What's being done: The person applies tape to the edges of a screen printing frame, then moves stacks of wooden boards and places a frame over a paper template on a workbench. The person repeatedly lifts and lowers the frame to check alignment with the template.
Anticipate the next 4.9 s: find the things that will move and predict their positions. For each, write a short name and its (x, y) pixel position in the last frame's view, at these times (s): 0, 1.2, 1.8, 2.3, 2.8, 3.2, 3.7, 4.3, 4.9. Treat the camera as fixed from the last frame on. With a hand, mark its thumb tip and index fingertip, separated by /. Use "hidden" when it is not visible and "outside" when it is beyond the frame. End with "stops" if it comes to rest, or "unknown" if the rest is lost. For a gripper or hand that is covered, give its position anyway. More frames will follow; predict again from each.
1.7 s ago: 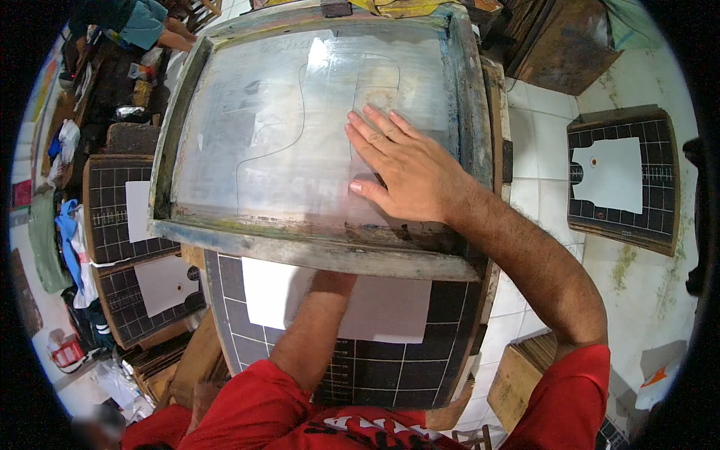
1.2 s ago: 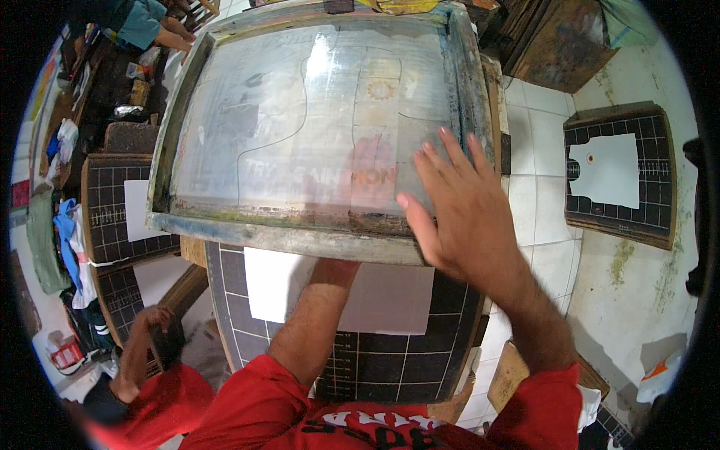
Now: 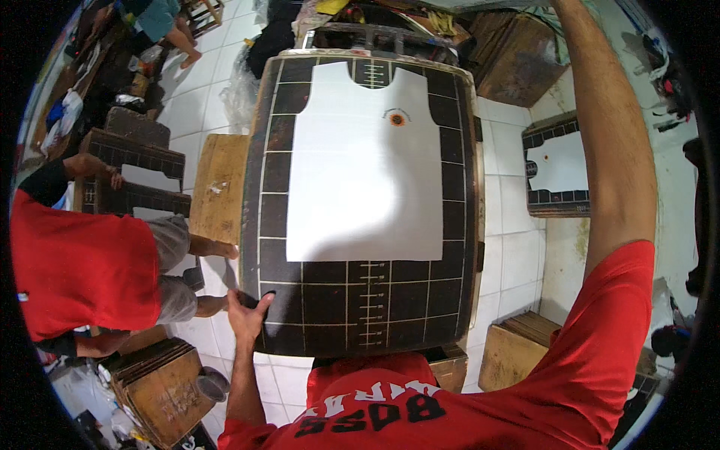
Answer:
screen printing frame: hidden hidden (360, 91) (363, 118) (368, 123) stops
black gridded board with white shirt panel: (366, 202) (366, 202) (369, 217) (369, 217) (369, 217) (366, 239) (365, 242) stops
left hand: (270, 296)/(240, 290) (268, 296)/(237, 297) (271, 251)/(245, 242) (316, 198)/(303, 168) (319, 193)/(311, 164) (230, 242)/(222, 240) (236, 248)/(223, 242) (234, 250)/(219, 245) (237, 244)/(222, 244)

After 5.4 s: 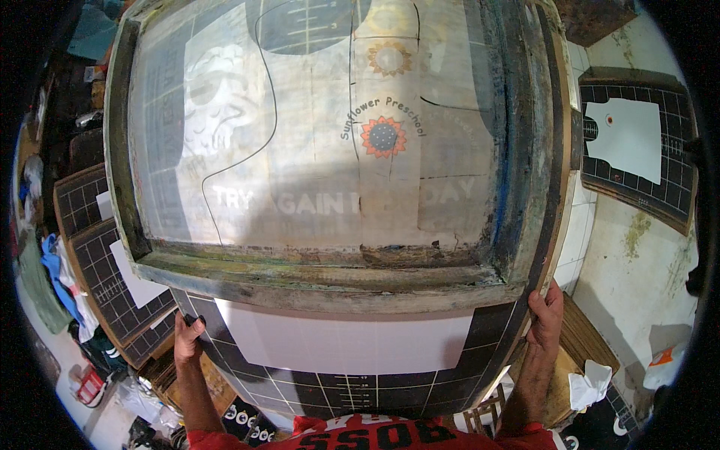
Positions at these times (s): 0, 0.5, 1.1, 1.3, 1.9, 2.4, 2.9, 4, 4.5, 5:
screen printing frame: (322, 135) (322, 135) (322, 135) (322, 135) (322, 135) (276, 124) (271, 84) hidden hidden hidden
black gridded board with white shirt panel: (351, 326) (350, 327) (351, 327) (351, 327) (353, 301) (355, 329) (355, 329) (349, 228) (353, 225) (355, 227)
left hand: (201, 319)/(194, 299) (200, 317)/(194, 299) (201, 320)/(193, 301) (201, 320)/(193, 298) (205, 315)/(196, 293) (221, 321)/(229, 300) (253, 258)/(343, 207) (243, 366)/(221, 360) (245, 361)/(226, 355) (245, 356)/(224, 352)
right hand: (533, 293)/(534, 264) (533, 293)/(533, 265) (530, 291)/(534, 265) (532, 290)/(533, 264) (531, 287)/(571, 261) (436, 328)/(456, 300) (438, 401)/(497, 387) unknown

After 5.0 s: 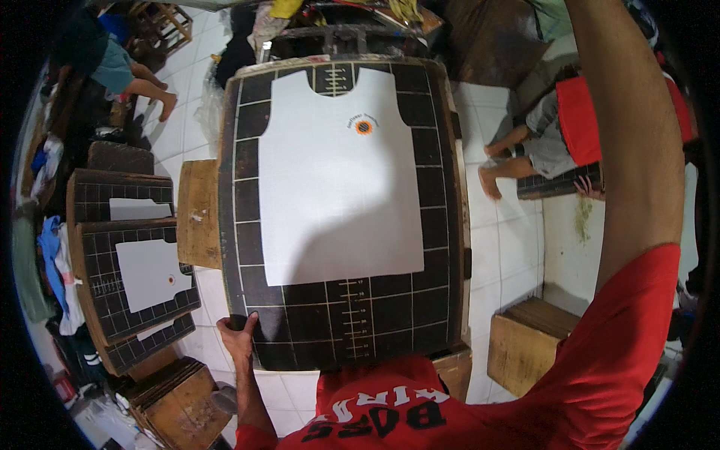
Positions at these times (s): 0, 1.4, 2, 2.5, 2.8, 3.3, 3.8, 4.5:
black gridded board with white shirt panel: (343, 211) (350, 230) (350, 230) (350, 230) (350, 230) (350, 230) (350, 230) hidden
left hand: (254, 315)/(231, 320) (279, 213)/(270, 185) (277, 213)/(267, 185) (280, 210)/(267, 183) (280, 209)/(267, 183) (285, 199)/(273, 172) (424, 160)/(415, 126) unknown

